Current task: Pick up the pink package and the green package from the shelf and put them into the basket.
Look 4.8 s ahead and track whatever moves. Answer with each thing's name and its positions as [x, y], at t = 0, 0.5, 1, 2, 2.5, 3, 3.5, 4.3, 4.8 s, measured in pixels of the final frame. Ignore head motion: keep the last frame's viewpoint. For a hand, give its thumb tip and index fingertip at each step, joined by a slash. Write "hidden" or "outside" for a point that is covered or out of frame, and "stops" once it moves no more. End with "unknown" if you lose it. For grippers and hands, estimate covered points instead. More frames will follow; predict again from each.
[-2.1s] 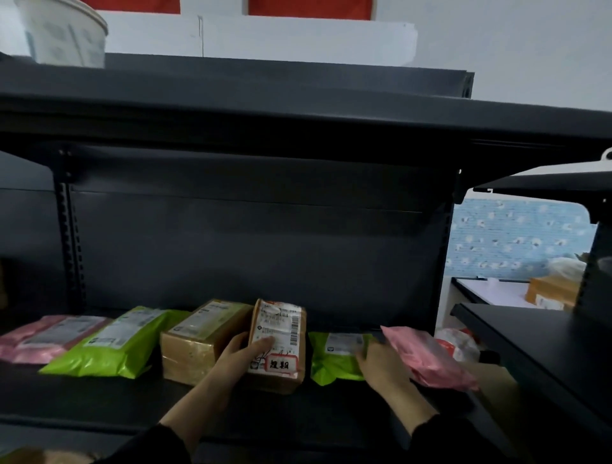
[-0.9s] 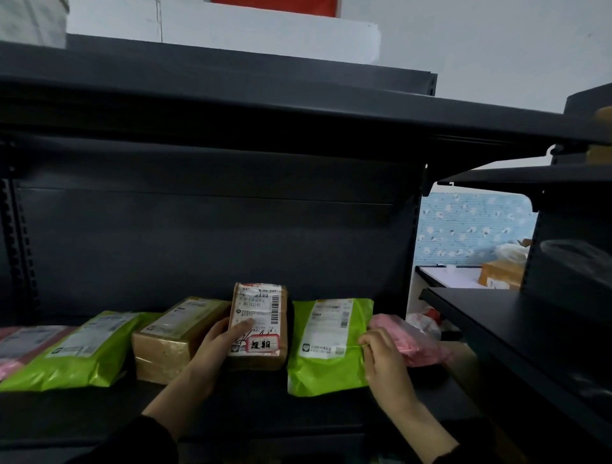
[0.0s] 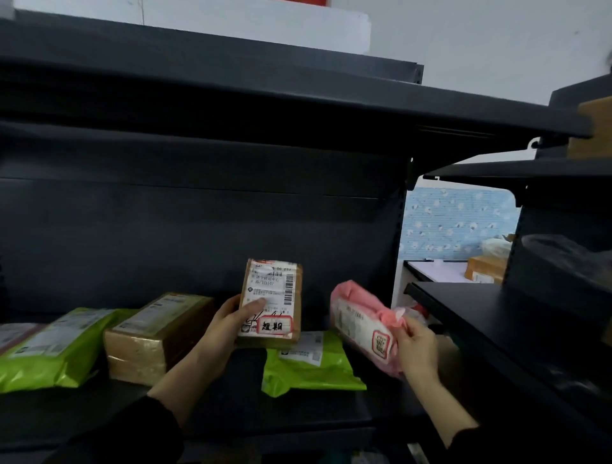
small cardboard box with red-bordered sticker: [271, 302] [293, 321] [284, 316] [283, 321] [273, 320] [200, 341] outside hidden hidden
pink mailer bag with red-bordered sticker: [365, 325] [365, 352] [359, 323] [366, 361] [370, 344] [295, 335] [30, 463] hidden hidden
left hand: [265, 305]/[260, 296] [290, 321]/[283, 313] [279, 318]/[272, 309] [279, 323]/[271, 315] [270, 325]/[260, 313] [190, 350]/[179, 332] outside unknown
right hand: [395, 325]/[387, 321] [395, 367]/[393, 361] [390, 340]/[388, 330] [388, 353]/[392, 353] [395, 334]/[397, 340] [326, 317]/[324, 323] [131, 382]/[128, 386] unknown

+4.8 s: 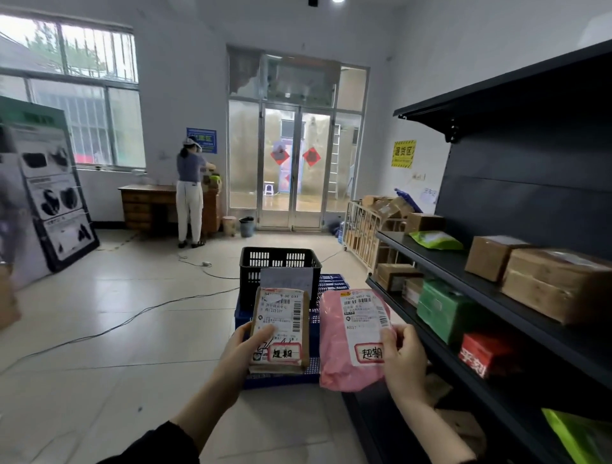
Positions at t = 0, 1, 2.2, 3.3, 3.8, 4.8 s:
small cardboard box with red-bordered sticker: [280, 329] [273, 255] [280, 245] [294, 275] [290, 283] [286, 276]
pink mailer bag with red-bordered sticker: [356, 340] [310, 252] [306, 236] [305, 247] [305, 254] [303, 255]
left hand: [275, 331]/[271, 326] [272, 252]/[270, 254] [280, 241]/[275, 245] [293, 271]/[287, 277] [289, 280]/[283, 284] [295, 277]/[295, 274]
right hand: [385, 328]/[385, 338] [323, 247]/[323, 251] [313, 234]/[313, 235] [308, 248]/[308, 248] [308, 252]/[308, 255] [306, 253]/[307, 257]

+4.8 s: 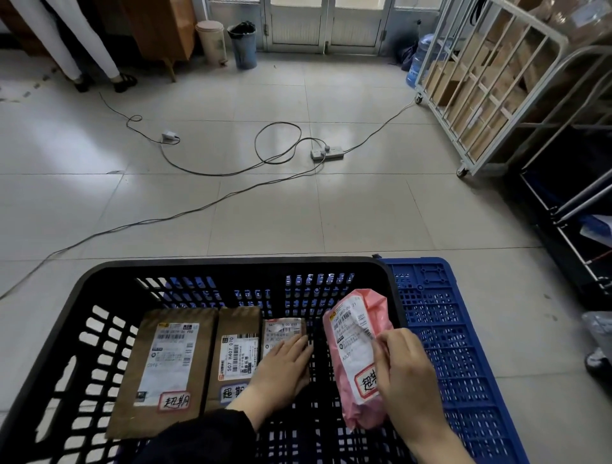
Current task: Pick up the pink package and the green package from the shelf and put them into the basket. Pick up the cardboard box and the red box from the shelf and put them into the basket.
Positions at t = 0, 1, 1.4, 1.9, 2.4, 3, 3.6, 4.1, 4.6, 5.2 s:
pink mailer bag with red-bordered sticker: [358, 356] [329, 353] [329, 353] [333, 359] [333, 359] [333, 359] [333, 359] hidden hidden hidden
left hand: [313, 369]/[315, 333] [279, 384]/[274, 343] [283, 379]/[277, 339] [280, 381]/[272, 340] [300, 413]/[268, 329] outside/[309, 456] unknown
right hand: [374, 341]/[373, 349] [352, 356]/[346, 346] [337, 351]/[333, 317] [317, 362]/[326, 329] [318, 372]/[354, 318] outside unknown

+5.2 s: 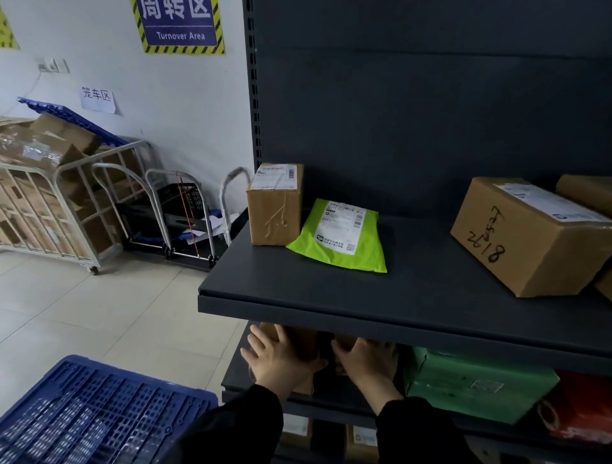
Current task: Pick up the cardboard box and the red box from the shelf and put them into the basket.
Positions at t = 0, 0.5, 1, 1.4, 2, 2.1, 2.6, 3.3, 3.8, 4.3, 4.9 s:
taped cardboard box with white label: [287, 354] [285, 359] [281, 371] [272, 366] [273, 361] [269, 359] [278, 340] [267, 343] stops
cardboard box with blue-bordered sticker: [361, 354] [357, 364] [354, 374] [350, 374] [349, 370] [350, 372] [359, 379] [389, 408] [394, 410] [388, 380] outside
green box: [475, 386] [475, 386] [475, 386] [475, 386] [475, 386] [475, 386] [475, 386] [475, 386] [475, 386] [470, 381] [512, 436]
left hand: [327, 357]/[273, 317] [298, 354]/[263, 334] [269, 382]/[266, 389] [289, 370]/[243, 344] [292, 394]/[252, 357] [288, 384]/[252, 349] [305, 353]/[282, 323] [384, 428]/[373, 413] [394, 426]/[363, 402] [385, 379]/[355, 354] outside
right hand: [330, 338]/[358, 329] [361, 352]/[382, 353] [367, 375]/[374, 389] [332, 364]/[363, 338] [365, 383]/[372, 378] [368, 386]/[372, 382] [381, 391]/[378, 384] [442, 452]/[439, 424] [515, 461]/[518, 423] [532, 357]/[545, 351] outside/[596, 436]

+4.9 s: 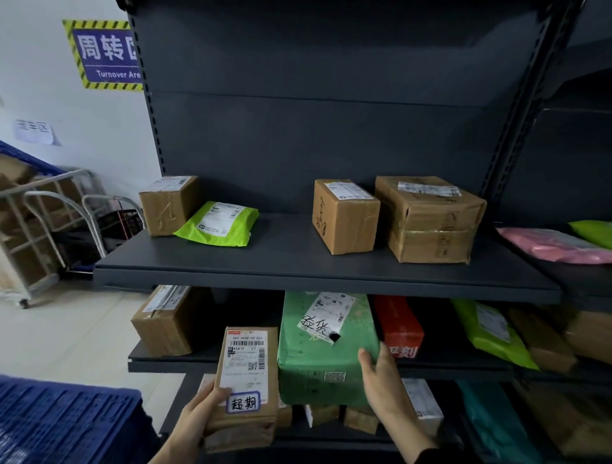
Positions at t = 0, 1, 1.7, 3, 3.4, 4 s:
cardboard box with blue-bordered sticker: [245, 385] [239, 362] [244, 386] [372, 389] [371, 389] [384, 395]
green box: [328, 348] [316, 336] [297, 325] stops
red box: [399, 327] [399, 327] [399, 327] [395, 322] [401, 330] [425, 338]
left hand: [232, 390]/[232, 380] [228, 367]/[220, 355] [231, 391]/[227, 378] [371, 411]/[348, 389] [369, 411]/[348, 390] [389, 415]/[350, 392]
right hand: [363, 348]/[374, 338] [344, 328]/[363, 324] [365, 335]/[380, 329] [385, 330]/[406, 318] [399, 336]/[416, 323] [425, 348]/[444, 333]

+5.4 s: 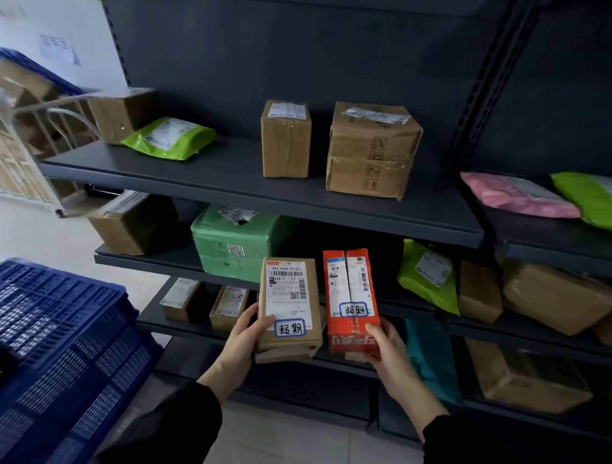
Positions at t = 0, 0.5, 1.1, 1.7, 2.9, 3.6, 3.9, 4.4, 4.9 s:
cardboard box with blue-bordered sticker: [289, 307] [195, 354] outside outside outside outside outside outside outside
red box: [350, 301] [276, 341] outside outside outside outside outside outside outside
left hand: [278, 320]/[269, 302] [176, 374]/[179, 351] outside outside outside outside outside outside outside
right hand: [362, 324]/[368, 314] [295, 376]/[301, 355] outside/[24, 455] outside outside outside outside outside outside

